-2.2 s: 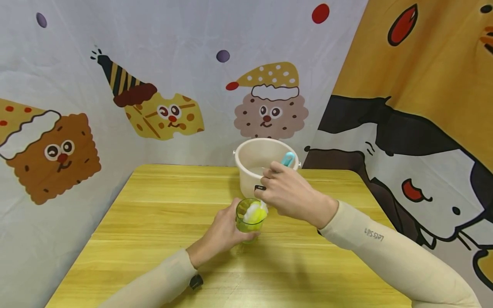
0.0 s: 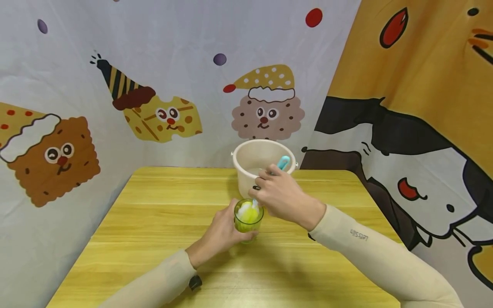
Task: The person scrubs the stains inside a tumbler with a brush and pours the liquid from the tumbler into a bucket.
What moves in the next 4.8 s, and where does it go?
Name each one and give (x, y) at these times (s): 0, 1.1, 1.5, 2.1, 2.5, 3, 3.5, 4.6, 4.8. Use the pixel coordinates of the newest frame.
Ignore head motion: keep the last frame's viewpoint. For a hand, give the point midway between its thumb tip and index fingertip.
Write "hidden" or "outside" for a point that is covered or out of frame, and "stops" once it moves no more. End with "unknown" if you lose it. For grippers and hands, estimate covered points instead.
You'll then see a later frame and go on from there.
yellow and white sponge brush with teal handle: (265, 189) (261, 198) (257, 202) (258, 202) (258, 201) (262, 200) (263, 200) (264, 193) (261, 192)

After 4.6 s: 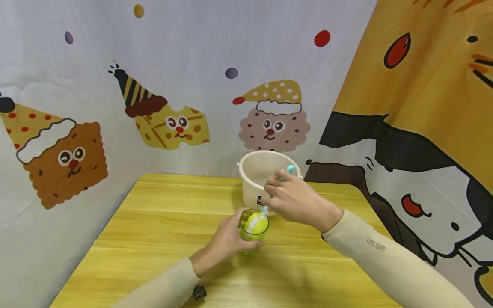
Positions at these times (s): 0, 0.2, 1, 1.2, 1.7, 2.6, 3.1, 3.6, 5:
right hand: (272, 205) (270, 209) (271, 211) (271, 211) (267, 214) (264, 206) (262, 206) (265, 204) (267, 216)

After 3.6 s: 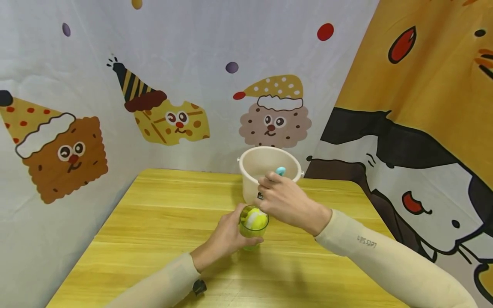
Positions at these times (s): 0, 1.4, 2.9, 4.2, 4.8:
right hand: (265, 200) (267, 212) (260, 200) (265, 212) (268, 213)

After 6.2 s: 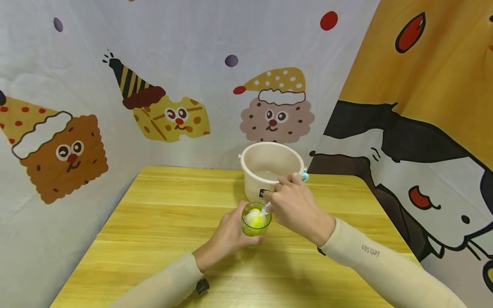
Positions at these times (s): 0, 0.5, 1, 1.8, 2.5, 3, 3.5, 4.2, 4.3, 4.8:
yellow and white sponge brush with teal handle: (276, 200) (271, 202) (271, 200) (275, 197) (279, 200) (281, 200) (283, 199) (287, 200) stops
right hand: (270, 208) (273, 203) (273, 201) (276, 210) (275, 210) (276, 209) (277, 207) (280, 207) (281, 207) (284, 204)

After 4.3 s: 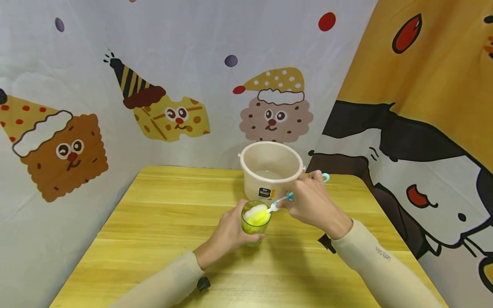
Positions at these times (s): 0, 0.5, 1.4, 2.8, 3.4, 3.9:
yellow and white sponge brush with teal handle: (287, 198) (290, 196) (297, 194) (304, 200) (303, 202) (307, 198)
right hand: (281, 205) (283, 203) (291, 200) (304, 203) (305, 205) (311, 200)

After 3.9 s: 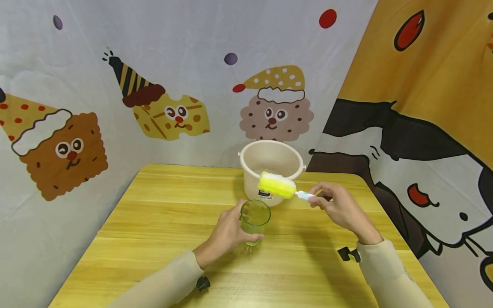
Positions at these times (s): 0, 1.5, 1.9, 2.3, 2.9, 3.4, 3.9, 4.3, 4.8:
yellow and white sponge brush with teal handle: (307, 197) (335, 186) (334, 192) (329, 199) (327, 204) (323, 205) stops
right hand: (311, 199) (339, 188) (339, 195) (335, 201) (334, 208) (330, 211) (324, 209) (322, 207) (318, 199)

